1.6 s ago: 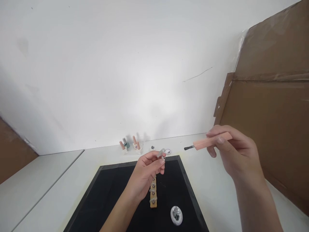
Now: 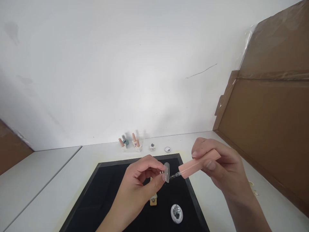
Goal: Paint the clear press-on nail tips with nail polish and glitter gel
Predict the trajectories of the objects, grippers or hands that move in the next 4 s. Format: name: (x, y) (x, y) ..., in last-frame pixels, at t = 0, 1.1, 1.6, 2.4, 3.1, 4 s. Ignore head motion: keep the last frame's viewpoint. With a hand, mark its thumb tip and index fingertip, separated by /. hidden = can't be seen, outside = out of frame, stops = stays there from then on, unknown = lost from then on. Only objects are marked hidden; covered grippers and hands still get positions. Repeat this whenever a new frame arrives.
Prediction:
peach nail polish cap with brush: (196, 165) (196, 164) (196, 162) (195, 157) (197, 161) (195, 161)
clear nail tip on metal holder: (166, 172) (174, 174) (174, 174) (174, 176) stops
left hand: (166, 173)/(168, 175) (168, 173)/(174, 177) stops
right hand: (201, 160)/(194, 160) (198, 159)/(193, 165) (196, 157)/(194, 163) (196, 153)/(192, 156) (197, 156)/(194, 161) (194, 155)/(191, 160)

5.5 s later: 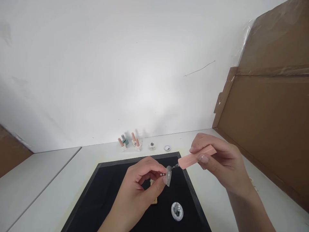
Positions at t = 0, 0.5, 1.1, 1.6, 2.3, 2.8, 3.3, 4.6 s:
peach nail polish cap with brush: (195, 158) (195, 157) (194, 159) (197, 162) (197, 153) (195, 144) (194, 146) (198, 161)
right hand: (195, 153)/(192, 156) (196, 153)/(192, 156) (196, 153)/(192, 156) (202, 155)/(194, 159) (200, 145)/(195, 150) (198, 128)/(196, 139) (193, 131)/(195, 142) (192, 151)/(195, 163)

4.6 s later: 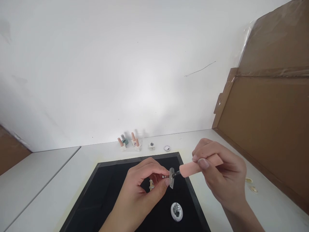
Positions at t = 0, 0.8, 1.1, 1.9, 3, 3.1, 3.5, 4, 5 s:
clear nail tip on metal holder: (170, 178) (171, 181) (173, 181) (173, 183) (173, 185) (173, 183) (175, 187) (173, 187) (176, 182)
left hand: (167, 177)/(173, 180) (166, 179)/(173, 182) (167, 179)/(174, 182) (165, 180)/(174, 184) (165, 182)/(174, 186) (165, 181)/(174, 185) (167, 184)/(175, 188) (165, 183)/(174, 188) (167, 179)/(176, 181)
right hand: (192, 156)/(195, 168) (196, 155)/(197, 166) (192, 158)/(197, 171) (196, 154)/(197, 166) (199, 151)/(197, 163) (198, 153)/(196, 164) (194, 152)/(195, 165) (198, 154)/(195, 165) (193, 161)/(197, 174)

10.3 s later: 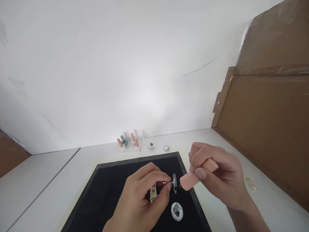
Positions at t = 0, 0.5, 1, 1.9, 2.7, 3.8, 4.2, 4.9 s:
clear nail tip on metal holder: (174, 183) (174, 184) (174, 184) (175, 188) (174, 189) (175, 192) stops
left hand: (164, 181)/(173, 184) (164, 182)/(174, 187) (165, 182)/(174, 186) (164, 185)/(174, 188) (164, 187)/(174, 190) stops
right hand: (188, 167)/(197, 181) (190, 168)/(196, 181) (189, 167)/(195, 180) (187, 162)/(195, 176) stops

